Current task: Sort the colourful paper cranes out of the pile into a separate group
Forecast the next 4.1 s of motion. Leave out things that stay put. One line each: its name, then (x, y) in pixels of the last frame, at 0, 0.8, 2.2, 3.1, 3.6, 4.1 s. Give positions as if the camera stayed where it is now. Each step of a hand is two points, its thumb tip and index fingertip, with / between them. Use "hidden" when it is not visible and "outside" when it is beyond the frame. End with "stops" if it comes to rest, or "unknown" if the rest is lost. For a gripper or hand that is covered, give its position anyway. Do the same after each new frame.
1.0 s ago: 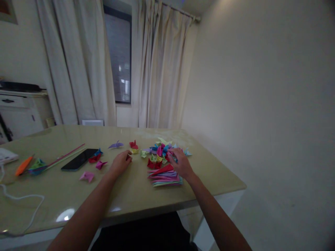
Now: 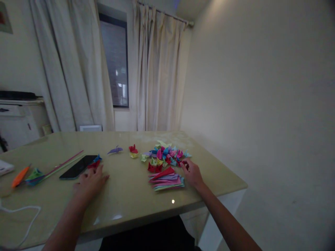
red paper crane: (186, 166) (177, 168) (177, 166) stops
yellow paper crane: (133, 155) (133, 155) (133, 155) (147, 156) (154, 157) (157, 161)
right hand: (181, 162)/(180, 163) (179, 165)/(178, 165) (180, 167)/(179, 165) (179, 167)/(177, 166) stops

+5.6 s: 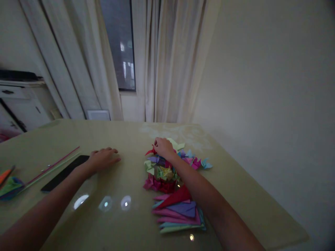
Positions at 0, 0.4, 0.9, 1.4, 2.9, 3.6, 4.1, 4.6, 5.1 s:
red paper crane: (152, 151) (152, 158) stops
purple paper crane: hidden hidden (111, 177) (137, 168) (177, 174) (202, 169) (203, 168) (200, 173) (200, 173)
blue paper crane: hidden hidden hidden hidden hidden (133, 167) (132, 166) (143, 182) (171, 166)
left hand: (117, 159)/(115, 154) (116, 175)/(120, 165) (115, 184)/(114, 170) (139, 168)/(135, 168) (139, 171)/(138, 164) (138, 170)/(134, 168) (137, 167)/(135, 168) (145, 178)/(146, 176) (134, 174)/(133, 170)
right hand: (154, 146)/(154, 146) (155, 149)/(157, 146) (155, 195)/(152, 190) (146, 190)/(144, 186) (185, 171)/(184, 170) (206, 161)/(206, 162) (210, 161)/(207, 160) (146, 189)/(142, 180) (168, 167)/(169, 163)

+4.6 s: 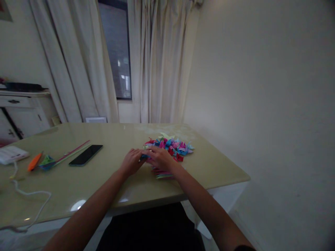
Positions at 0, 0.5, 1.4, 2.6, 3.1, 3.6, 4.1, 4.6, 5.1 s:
blue paper crane: (144, 157) (163, 146) (161, 151) hidden hidden hidden hidden hidden hidden
red paper crane: hidden (131, 155) (165, 144) (171, 149) (171, 149) hidden hidden hidden hidden
left hand: (145, 157)/(145, 156) (136, 156)/(135, 155) (150, 155)/(151, 149) (157, 154)/(152, 160) (158, 155)/(153, 161) (160, 156)/(162, 152) (160, 158)/(162, 154) (160, 156)/(161, 155) (159, 154)/(161, 154)
right hand: (146, 160)/(143, 153) (162, 147)/(162, 144) (167, 143)/(165, 142) (174, 150)/(173, 150) (175, 150)/(173, 150) (169, 153)/(167, 153) stops

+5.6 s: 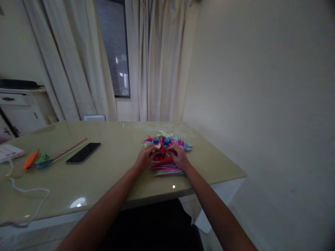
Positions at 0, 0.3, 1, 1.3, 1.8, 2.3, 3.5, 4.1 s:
left hand: (158, 151)/(159, 152) (158, 152)/(159, 152) (158, 153)/(160, 154) (158, 153)/(162, 154) (159, 153)/(163, 153) (158, 153)/(163, 148) (162, 156)/(160, 153) (163, 157)/(161, 154)

